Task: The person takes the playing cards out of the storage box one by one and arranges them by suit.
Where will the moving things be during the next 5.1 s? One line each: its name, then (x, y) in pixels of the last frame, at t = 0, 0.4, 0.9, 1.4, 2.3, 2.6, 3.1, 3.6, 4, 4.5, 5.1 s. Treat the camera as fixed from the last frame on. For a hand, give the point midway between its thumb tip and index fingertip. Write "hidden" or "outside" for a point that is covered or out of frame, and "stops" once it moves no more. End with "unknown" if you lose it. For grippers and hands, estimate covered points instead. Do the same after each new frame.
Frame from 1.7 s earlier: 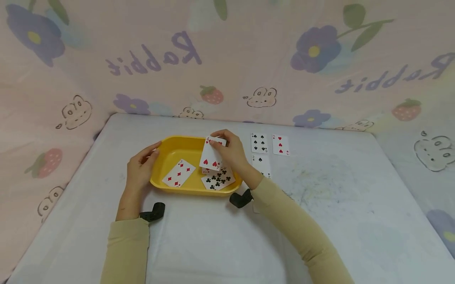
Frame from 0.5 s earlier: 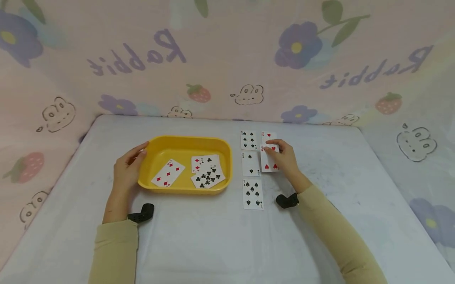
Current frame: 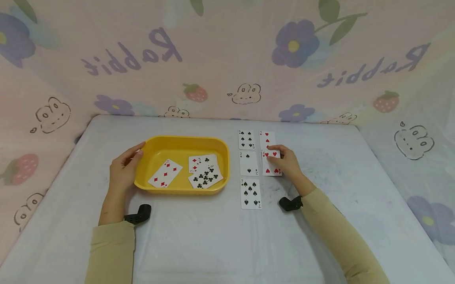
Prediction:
eight of diamonds card: (196, 164) (196, 164) (196, 164) (196, 164) (196, 164) (196, 164) (195, 167) (198, 162) (201, 153) (227, 143) (269, 147)
right hand: (271, 153) (272, 155) (269, 147) (243, 138) (187, 151) (186, 161) (191, 166) (196, 157) (208, 140) (235, 131) (272, 135)

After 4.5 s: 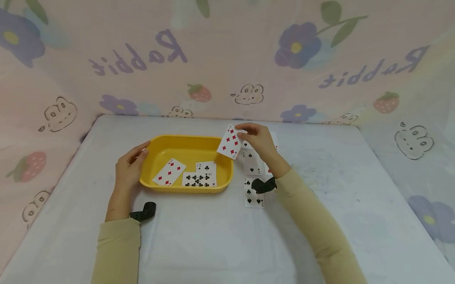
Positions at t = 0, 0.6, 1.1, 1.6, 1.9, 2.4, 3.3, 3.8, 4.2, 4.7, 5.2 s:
eight of diamonds card: (231, 142) (272, 146) (290, 145) (292, 143) stops
right hand: (239, 131) (274, 134) (293, 134) (292, 134) (291, 135) (286, 130) (211, 138) (178, 156) (172, 162) (174, 169) (177, 163)

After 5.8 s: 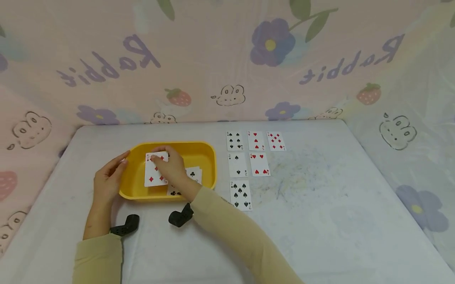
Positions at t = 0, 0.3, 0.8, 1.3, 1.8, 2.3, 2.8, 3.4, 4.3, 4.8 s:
five of diamonds card: (156, 169) (164, 164) (207, 147) (241, 146) (266, 153) (282, 161) (281, 164) stops
right hand: (152, 154) (161, 148) (204, 132) (239, 132) (264, 139) (280, 149) (280, 154) (266, 139) (191, 145) (181, 168)

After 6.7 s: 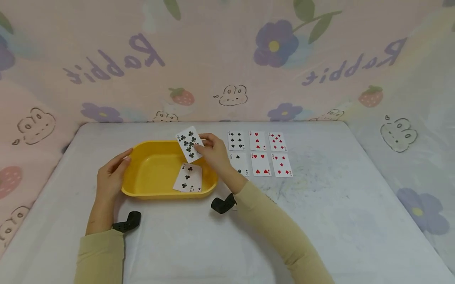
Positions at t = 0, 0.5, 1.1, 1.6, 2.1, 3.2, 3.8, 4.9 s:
ten of clubs card: (190, 144) (227, 139) (262, 140) (285, 141) (294, 140) stops
right hand: (196, 141) (233, 133) (270, 133) (293, 135) (303, 135) (291, 134) (238, 131) (183, 165)

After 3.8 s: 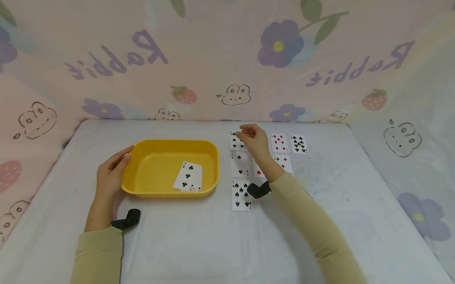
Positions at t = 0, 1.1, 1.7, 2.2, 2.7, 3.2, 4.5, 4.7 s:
three of clubs card: (188, 176) (188, 176) (188, 178) (186, 170) (190, 157) (221, 146) (295, 158) (300, 160)
right hand: (240, 131) (184, 164) (189, 174) (187, 158) (190, 143) (222, 131) (300, 147) (305, 151)

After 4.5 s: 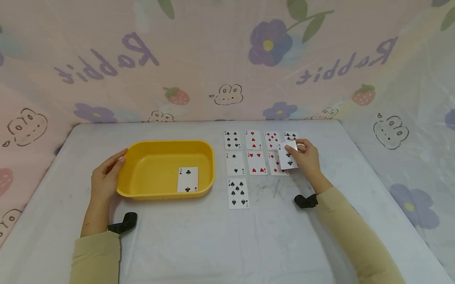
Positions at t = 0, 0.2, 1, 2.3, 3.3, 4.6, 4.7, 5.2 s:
three of clubs card: (288, 155) (293, 157) (299, 163) stops
two of clubs card: (188, 180) (188, 180) (188, 180) (188, 180) (188, 180) (186, 178) (186, 177) (183, 166)
right hand: (292, 144) (298, 147) (305, 157) (252, 139) (188, 149) (184, 175) (184, 173) (178, 157)

